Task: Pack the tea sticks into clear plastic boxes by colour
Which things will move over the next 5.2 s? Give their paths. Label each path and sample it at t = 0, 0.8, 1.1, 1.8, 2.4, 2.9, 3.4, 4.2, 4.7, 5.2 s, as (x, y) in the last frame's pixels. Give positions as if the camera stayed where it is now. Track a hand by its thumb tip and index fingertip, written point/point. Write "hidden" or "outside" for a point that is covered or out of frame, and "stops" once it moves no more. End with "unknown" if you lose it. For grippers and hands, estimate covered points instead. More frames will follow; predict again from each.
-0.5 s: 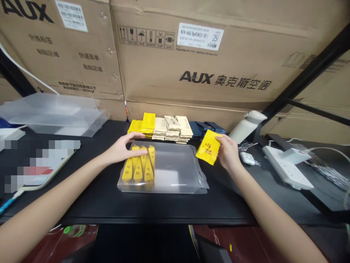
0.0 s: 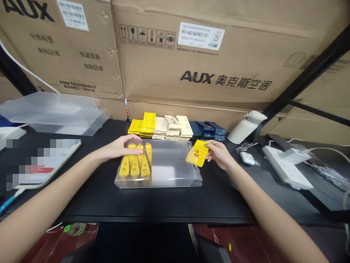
clear plastic box: (159, 164) (159, 164) (160, 164) (176, 179) (173, 174) (160, 167) stops
yellow tea packet: (198, 153) (192, 164) (180, 162) (172, 179) (167, 174) (155, 165) stops
yellow tea packet: (136, 126) (136, 126) (136, 126) (136, 126) (136, 126) (136, 126) (135, 124) (173, 139) (182, 151) (210, 151)
left hand: (144, 151)/(143, 143) (144, 152)/(143, 143) (145, 151)/(143, 143) (158, 163)/(156, 152) (153, 160)/(153, 149) (131, 132)/(131, 132) (131, 136)/(132, 127) (146, 146)/(160, 143) (142, 143)/(158, 147) (147, 152)/(145, 140)
right hand: (203, 145)/(204, 145) (200, 156)/(198, 153) (194, 161)/(195, 160) (179, 170)/(172, 158) (182, 177)/(172, 164) (191, 171)/(188, 173) (191, 170)/(188, 173) (186, 159)/(188, 141) (189, 157)/(190, 150) (210, 141)/(210, 139)

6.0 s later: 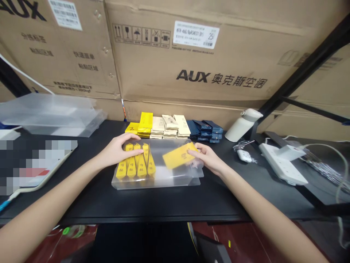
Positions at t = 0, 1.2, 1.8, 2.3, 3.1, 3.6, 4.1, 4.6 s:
clear plastic box: (156, 164) (163, 166) (164, 174) (171, 185) (172, 176) (171, 175) (169, 173) (161, 179)
yellow tea packet: (151, 163) (157, 164) (157, 173) (160, 182) (164, 174) (165, 174) (163, 170) (162, 171)
yellow tea packet: (180, 156) (177, 160) (175, 172) (165, 170) (167, 166) (167, 165) (165, 162) (163, 161)
yellow tea packet: (132, 128) (132, 128) (132, 128) (132, 128) (132, 128) (132, 128) (127, 128) (123, 131)
left hand: (143, 151)/(140, 141) (148, 153)/(145, 144) (150, 160)/(150, 150) (154, 166)/(156, 155) (143, 148)/(139, 141) (133, 142)/(133, 137) (133, 142)/(132, 136) (133, 142)/(130, 131)
right hand: (187, 153)/(193, 153) (189, 150)/(179, 146) (180, 172)/(173, 167) (169, 176)/(165, 157) (201, 190)/(182, 178) (202, 177)/(189, 173) (194, 160)/(191, 162) (192, 162)/(188, 167)

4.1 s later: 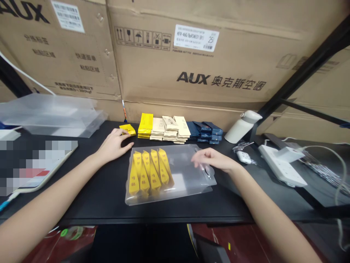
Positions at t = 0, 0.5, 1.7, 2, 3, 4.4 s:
clear plastic box: (168, 174) (161, 180) (161, 180) (161, 180) (144, 165) (145, 165)
yellow tea packet: (162, 171) (161, 172) (161, 172) (155, 169) (140, 162) (140, 163)
yellow tea packet: (165, 163) (163, 162) hidden hidden (145, 154) (145, 155)
yellow tea packet: (127, 129) (123, 132) (159, 163) (162, 168) (189, 155) (168, 171)
left hand: (133, 143)/(132, 137) (132, 143)/(130, 132) (148, 163)/(164, 161) (155, 183)/(168, 159) (132, 151)/(132, 144) (134, 153)/(133, 144)
right hand: (194, 161)/(190, 163) (191, 164)/(188, 168) (182, 161)/(177, 151) (185, 156)/(177, 158) (193, 151)/(195, 147) (181, 164)/(178, 166)

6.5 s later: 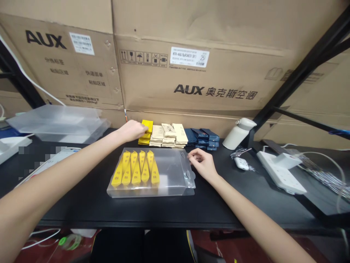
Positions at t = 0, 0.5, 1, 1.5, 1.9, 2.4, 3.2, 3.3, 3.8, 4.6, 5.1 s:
clear plastic box: (151, 172) (151, 172) (150, 171) (143, 172) (143, 172) (144, 174) (154, 181) (154, 179) (152, 176) (156, 184) (155, 180)
yellow tea packet: (145, 170) (145, 170) (145, 171) (140, 173) (140, 173) (140, 174) (146, 181) (147, 180) (146, 177) (147, 186) (149, 179)
yellow tea packet: (150, 161) (150, 161) (150, 161) (145, 162) (145, 162) (145, 163) (153, 169) (153, 167) (151, 165) (154, 172) (153, 167)
yellow tea packet: (155, 172) (155, 172) (156, 171) (151, 172) (151, 171) (151, 173) (158, 182) (158, 180) (157, 176) (158, 188) (160, 179)
yellow tea packet: (147, 126) (174, 147) (196, 151) (192, 159) (182, 159) (164, 166) (166, 169) (166, 167) (177, 167) (162, 173) (162, 166)
left hand: (142, 131)/(142, 133) (160, 141)/(158, 133) (140, 160)/(145, 148) (134, 160)/(138, 149) (135, 160)/(137, 149) (137, 161)/(139, 150) (143, 166)/(146, 154) (143, 166)/(145, 154) (141, 163)/(142, 152) (146, 168)/(148, 157) (143, 143)/(142, 135)
right hand: (188, 157)/(190, 157) (184, 165)/(194, 142) (205, 141)/(205, 152) (195, 145)/(196, 156) (190, 152)/(187, 156) (175, 175)/(173, 169) (169, 186)/(165, 161) (168, 180)/(167, 161) (181, 168)/(181, 166) (167, 185)/(164, 168) (192, 160)/(193, 162)

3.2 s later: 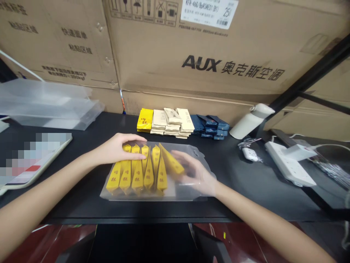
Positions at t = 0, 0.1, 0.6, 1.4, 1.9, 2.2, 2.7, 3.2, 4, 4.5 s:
clear plastic box: (157, 173) (157, 171) (155, 168) (160, 177) (158, 173) (158, 173) (158, 173) (158, 173) (146, 166) (148, 169)
yellow tea packet: (149, 173) (150, 172) (148, 169) (150, 179) (152, 172) (152, 172) (152, 172) (152, 172) (141, 168) (142, 173)
yellow tea packet: (155, 159) (156, 157) (153, 154) (157, 162) (155, 157) (155, 157) (155, 157) (152, 157) (147, 157) (148, 159)
yellow tea packet: (162, 175) (162, 172) (160, 168) (163, 182) (164, 172) (164, 172) (164, 172) (164, 172) (154, 168) (155, 172)
yellow tea packet: (172, 161) (172, 159) (184, 159) (167, 165) (167, 158) (167, 158) (167, 158) (167, 158) (156, 154) (159, 158)
yellow tea packet: (145, 118) (145, 118) (145, 118) (145, 118) (145, 118) (146, 118) (143, 108) (203, 144) (194, 152) (175, 174)
left hand: (145, 157)/(147, 143) (144, 156)/(146, 142) (142, 154)/(143, 140) (148, 159)/(150, 146) (144, 129)/(142, 120) (145, 130)/(147, 118) (138, 116)/(144, 104) (175, 158)/(184, 134) (149, 149)/(147, 140) (153, 152)/(150, 143)
right hand: (174, 179)/(170, 151) (174, 173)/(171, 151) (188, 160)/(188, 157) (172, 178)/(168, 159) (199, 150)/(200, 153) (201, 148)/(200, 151) (207, 140)/(206, 138) (207, 142)/(202, 135) (200, 143)/(206, 145) (185, 164)/(181, 162)

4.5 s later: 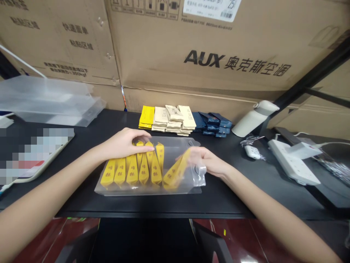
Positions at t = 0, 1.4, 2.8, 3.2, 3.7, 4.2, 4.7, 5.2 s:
clear plastic box: (149, 167) (159, 168) (159, 168) (149, 166) stops
yellow tea packet: (143, 169) (151, 168) (151, 168) (144, 168) stops
yellow tea packet: (149, 156) (157, 155) (157, 155) (152, 153) stops
yellow tea packet: (160, 155) (168, 155) (168, 155) (162, 154) stops
yellow tea packet: (176, 171) (174, 168) (174, 168) (168, 168) (167, 167) (167, 163) (168, 163) (166, 166)
yellow tea packet: (147, 115) (147, 115) (199, 138) (210, 143) (194, 159) (191, 159) (188, 161) (186, 167)
left hand: (154, 150)/(151, 140) (147, 126)/(144, 119) (164, 146)/(165, 127) (149, 148)/(148, 141) (148, 147)/(144, 142) stops
right hand: (186, 161)/(182, 159) (195, 167)/(188, 161) (209, 139)/(209, 132) (218, 136)/(217, 134) (200, 147)/(199, 146) (202, 162)/(194, 148) (196, 159)/(184, 145) (193, 160)/(185, 157)

